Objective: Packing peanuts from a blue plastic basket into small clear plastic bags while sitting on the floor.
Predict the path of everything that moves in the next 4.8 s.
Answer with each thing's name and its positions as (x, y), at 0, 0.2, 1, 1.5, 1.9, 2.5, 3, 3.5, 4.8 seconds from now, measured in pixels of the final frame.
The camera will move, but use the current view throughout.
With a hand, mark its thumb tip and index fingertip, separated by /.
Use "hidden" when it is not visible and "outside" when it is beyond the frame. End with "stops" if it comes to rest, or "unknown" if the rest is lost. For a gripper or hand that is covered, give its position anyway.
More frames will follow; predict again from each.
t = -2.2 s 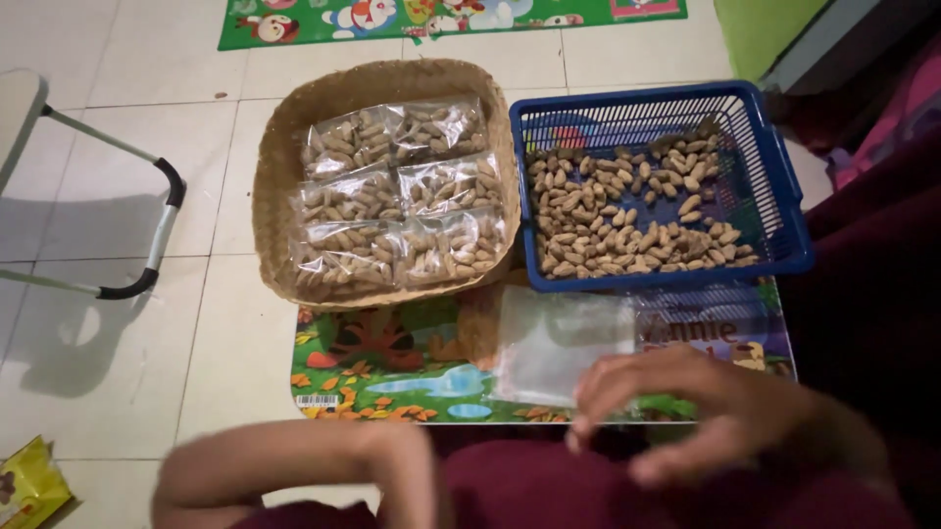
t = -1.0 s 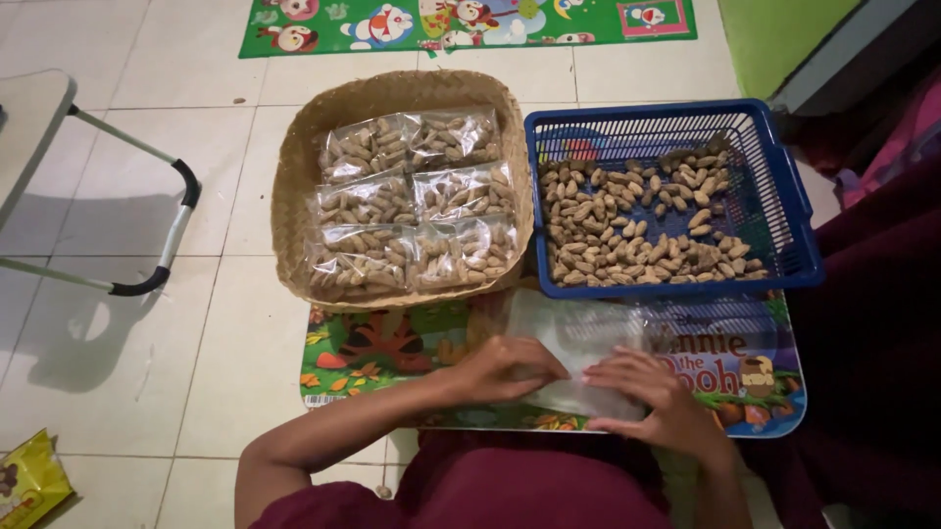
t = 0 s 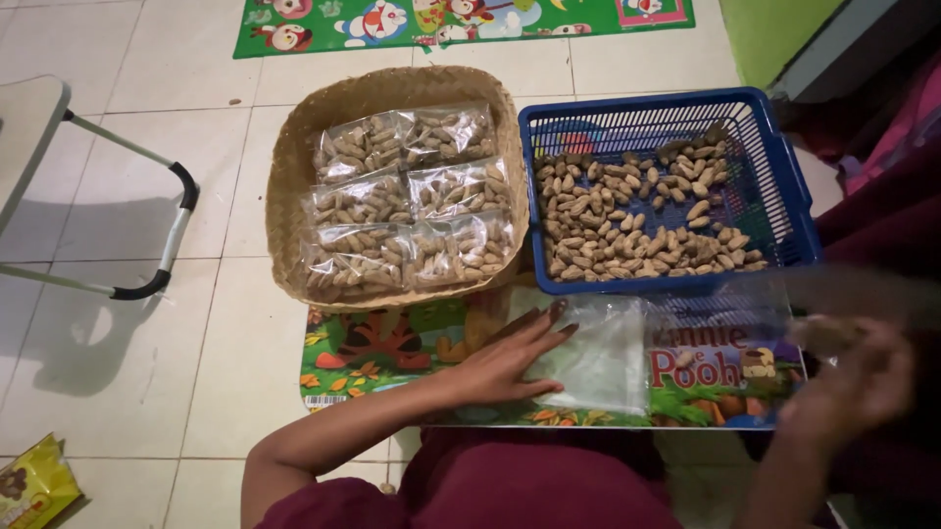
clear plastic bag: (845, 312) (789, 316) (589, 358) (553, 435) (585, 410) (640, 343) (650, 327) (637, 302) (681, 441)
left hand: (557, 387)/(575, 329) (556, 397)/(580, 328) (552, 371)/(562, 356) (552, 378)/(571, 349) (558, 393)/(580, 352) (603, 429)/(631, 276) (609, 371)/(640, 247) (587, 353)/(599, 216) outside/(595, 451)
right hand: (870, 328)/(861, 328) (818, 337)/(802, 337) (605, 359)/(613, 339) (609, 371)/(593, 367) (650, 414)/(650, 407) (679, 415)/(652, 392) (698, 384)/(681, 357) (724, 400)/(732, 361) (761, 489)/(798, 478)

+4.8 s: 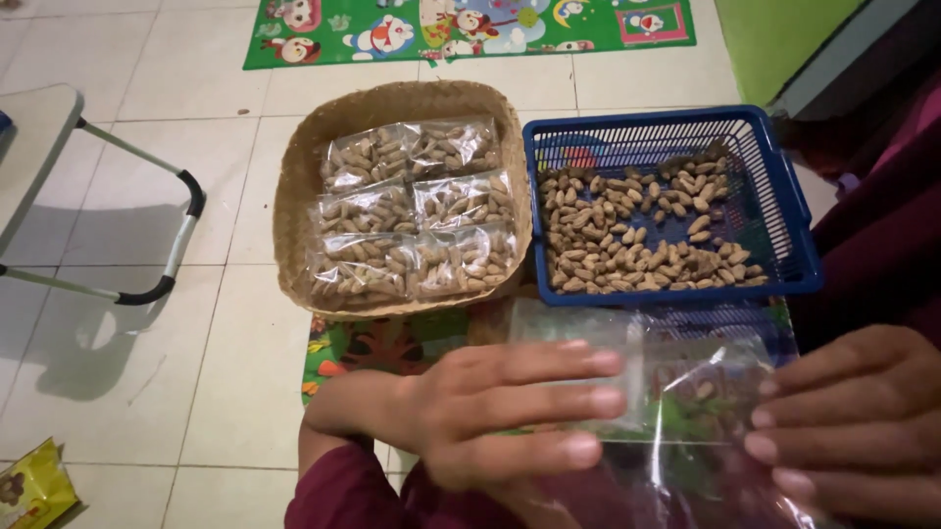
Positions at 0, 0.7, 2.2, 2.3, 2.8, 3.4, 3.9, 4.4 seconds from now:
clear plastic bag: (676, 433) (649, 443) (654, 316) (664, 319) (592, 347) stops
left hand: outside/(594, 447) (563, 461)/(553, 437) (610, 376)/(644, 271) (614, 382)/(660, 278) (577, 377)/(607, 307) (571, 374)/(596, 296) (573, 373)/(587, 288) (571, 373)/(591, 289)
right hand: (760, 495)/(797, 484) (731, 476)/(707, 431) (676, 390)/(654, 365) (682, 400)/(659, 382) (653, 209)/(644, 183) (633, 216)/(619, 208) (643, 201)/(628, 182) (631, 233)/(612, 186)

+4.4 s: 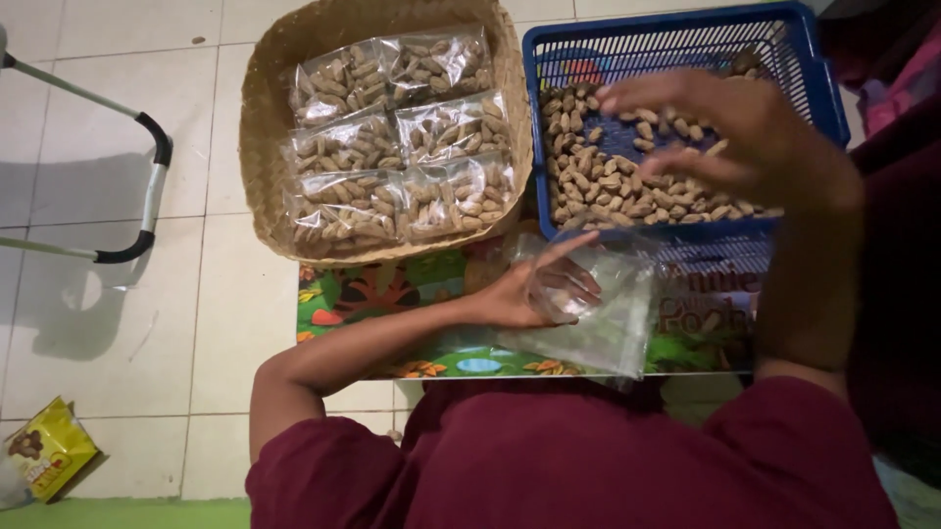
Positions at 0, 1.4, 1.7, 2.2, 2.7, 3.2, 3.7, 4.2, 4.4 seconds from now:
peanut in shell: hidden hidden hidden (650, 144) (711, 146) (552, 297) stops
peanut in shell: hidden hidden hidden hidden hidden hidden (616, 166) (614, 213) hidden
left hand: (569, 325)/(591, 234) (567, 326)/(596, 248) stops
right hand: (640, 171)/(619, 114) (608, 155)/(588, 137) (590, 170)/(600, 202) (647, 157)/(637, 137) (692, 161)/(699, 127) (669, 184)/(663, 163) (638, 193)/(609, 158) (622, 222)/(626, 174) (632, 178)/(617, 147)

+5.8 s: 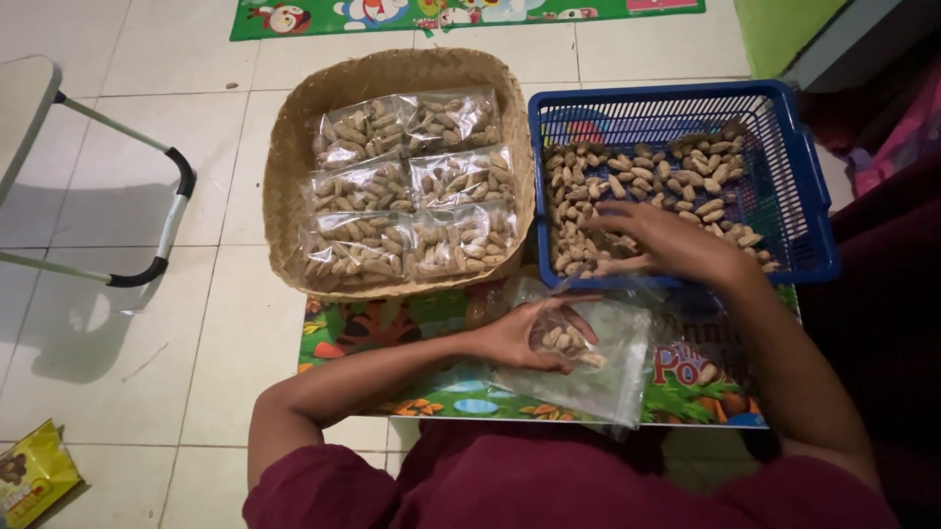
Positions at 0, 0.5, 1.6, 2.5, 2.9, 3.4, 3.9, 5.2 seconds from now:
peanut in shell: hidden hidden hidden hidden (614, 221) (640, 215) (664, 228) hidden
left hand: (566, 367)/(594, 293) (571, 368)/(598, 294) (568, 373)/(596, 295) (571, 369)/(599, 296) (572, 368)/(600, 295) (572, 371)/(601, 301) (565, 374)/(583, 331) (571, 368)/(602, 296)
right hand: (602, 268)/(584, 222) (630, 245)/(617, 227) (614, 224)/(607, 214) (650, 230)/(661, 209) (626, 234)/(615, 218) (639, 223)/(639, 208) (661, 238)/(672, 224) (600, 261)/(583, 260)

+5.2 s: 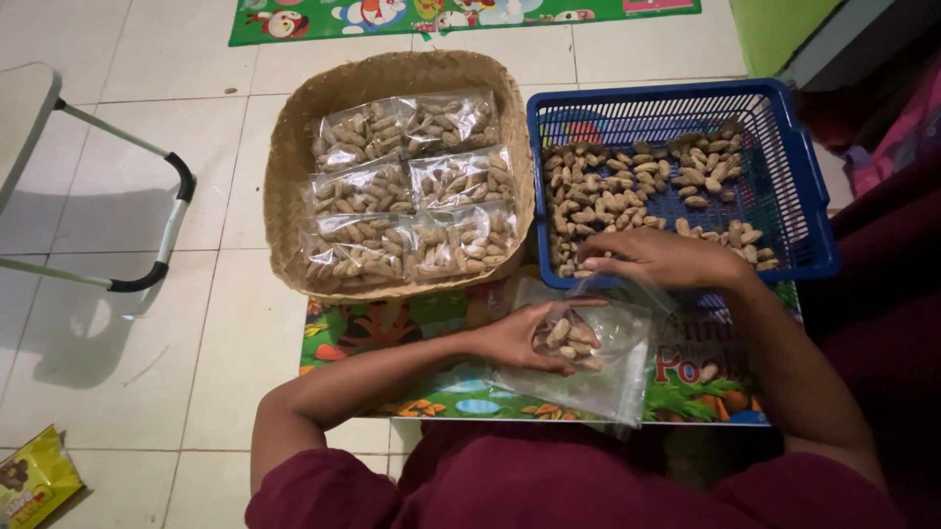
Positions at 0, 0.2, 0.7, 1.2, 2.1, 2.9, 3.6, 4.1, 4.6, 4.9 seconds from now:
right hand: (599, 261)/(582, 260) (600, 266)/(582, 265) (601, 265)/(586, 261) (602, 255)/(613, 270) (605, 237)/(623, 256) (606, 244)/(623, 258) (606, 237)/(619, 245) stops

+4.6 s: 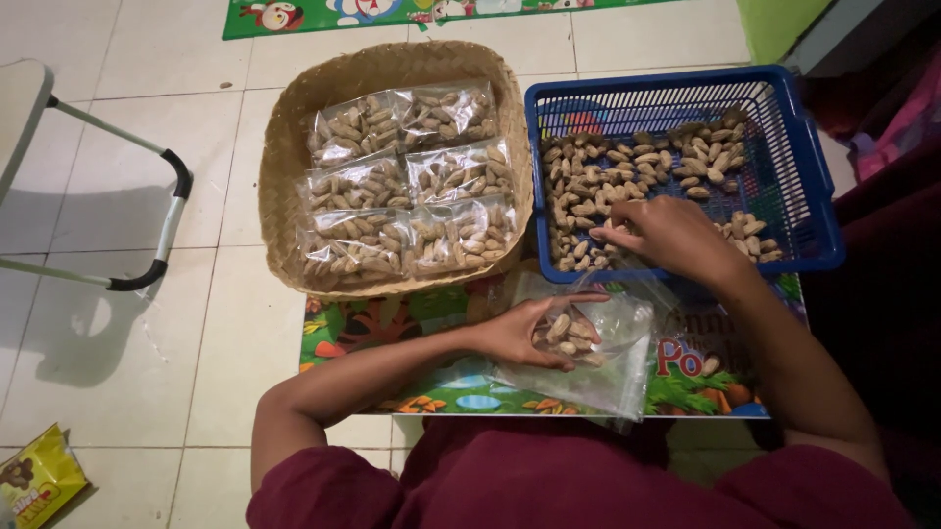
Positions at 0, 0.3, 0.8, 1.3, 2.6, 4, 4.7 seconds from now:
left hand: (571, 360)/(603, 288) (571, 361)/(603, 289) (571, 361)/(604, 287) (572, 364)/(605, 292) (572, 362)/(604, 290) (571, 372)/(593, 318) (563, 372)/(583, 311)
right hand: (606, 235)/(622, 232) (604, 236)/(622, 234) (604, 240)/(623, 238) (606, 237)/(620, 232) (604, 228)/(611, 224) (617, 301)/(608, 282) (578, 364)/(594, 321)

